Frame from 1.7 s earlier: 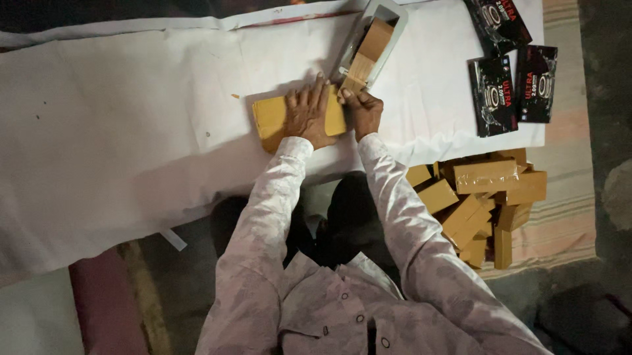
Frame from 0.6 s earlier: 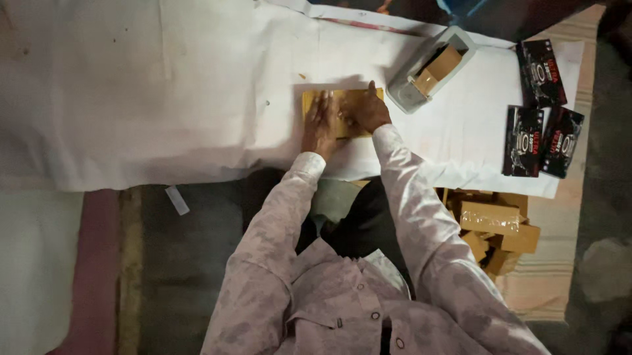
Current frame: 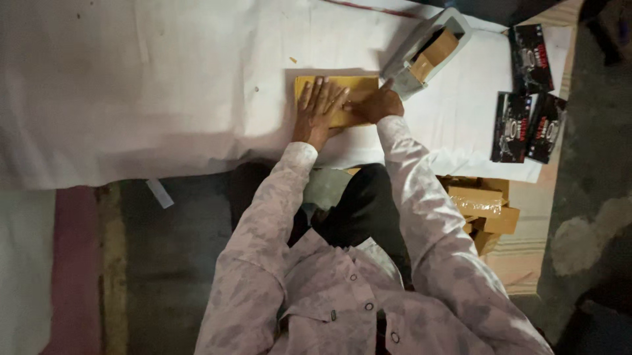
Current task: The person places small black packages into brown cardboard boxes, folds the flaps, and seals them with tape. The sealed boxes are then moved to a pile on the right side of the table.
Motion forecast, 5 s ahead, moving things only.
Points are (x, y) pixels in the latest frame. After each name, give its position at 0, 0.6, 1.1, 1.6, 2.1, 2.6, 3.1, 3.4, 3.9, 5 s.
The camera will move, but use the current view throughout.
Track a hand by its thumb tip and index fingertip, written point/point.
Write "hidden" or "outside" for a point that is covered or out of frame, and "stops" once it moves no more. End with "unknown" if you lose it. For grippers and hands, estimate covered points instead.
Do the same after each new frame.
yellow-brown cardboard box: (337, 101) (336, 91) (337, 99) (345, 107) (345, 100) (348, 99) (346, 113) (339, 116) (353, 120) (356, 85)
left hand: (343, 125)/(344, 87) (322, 106)/(319, 75) (321, 131)/(307, 75) (315, 131)/(306, 110) (340, 97)/(338, 65) (371, 75)/(354, 57) (311, 83)/(289, 88) (300, 90)/(288, 95) (317, 94)/(306, 97) (324, 123)/(312, 100)
right hand: (351, 105)/(394, 79) (326, 133)/(327, 103) (320, 114)/(350, 82) (319, 120)/(339, 90) (337, 151)/(335, 126) (350, 147)/(343, 131) (331, 102)/(346, 91) (328, 92)/(346, 80) (335, 88)/(353, 72) (357, 152)/(362, 141)

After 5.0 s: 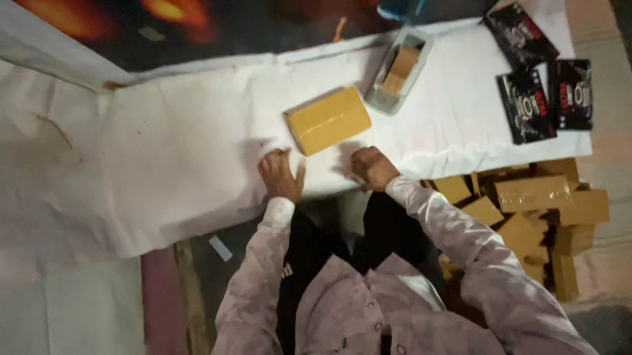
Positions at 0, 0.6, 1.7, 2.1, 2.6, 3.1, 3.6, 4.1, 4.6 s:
yellow-brown cardboard box: (328, 120) (330, 130) (341, 149) (338, 147) (351, 160) (353, 158) (353, 164) (351, 155) (348, 154)
left hand: (308, 161)/(292, 145) (304, 141)/(292, 128) (333, 169)/(317, 165) (330, 159)/(308, 152) (345, 144)/(315, 131) (339, 145)/(318, 136) (339, 150)/(317, 142) (333, 146)/(308, 141) (333, 144)/(309, 140)
right hand: (352, 177)/(355, 166) (342, 133)/(359, 113) (341, 113)/(353, 92) (348, 175)/(375, 158) (378, 151)/(390, 148) (373, 155)/(387, 154) (373, 165)/(395, 153) (373, 150)/(389, 140) (373, 149)/(389, 138)

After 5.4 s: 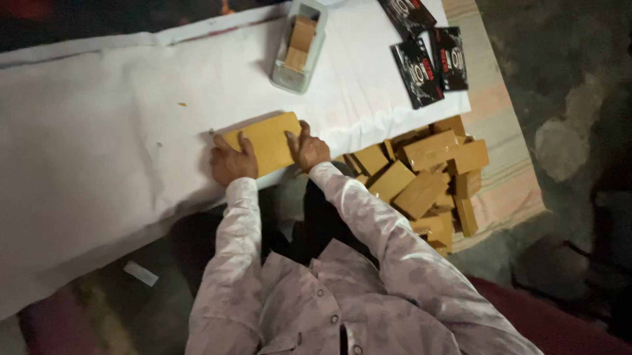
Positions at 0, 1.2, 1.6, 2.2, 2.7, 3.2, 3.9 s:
yellow-brown cardboard box: (263, 144) (268, 163) (259, 167) (267, 170) (267, 184) (246, 133) (260, 134)
left hand: (245, 134)/(216, 135) (251, 160)/(224, 163) (241, 165)/(215, 166) (246, 178)/(236, 163) (236, 194)/(230, 175) (228, 141)/(196, 125) (256, 172)/(242, 128)
right hand: (290, 134)/(306, 120) (286, 149)/(300, 128) (281, 155)/(295, 138) (300, 149)/(303, 148) (247, 180)/(266, 132) (277, 125)/(299, 104) (277, 165)/(288, 108)

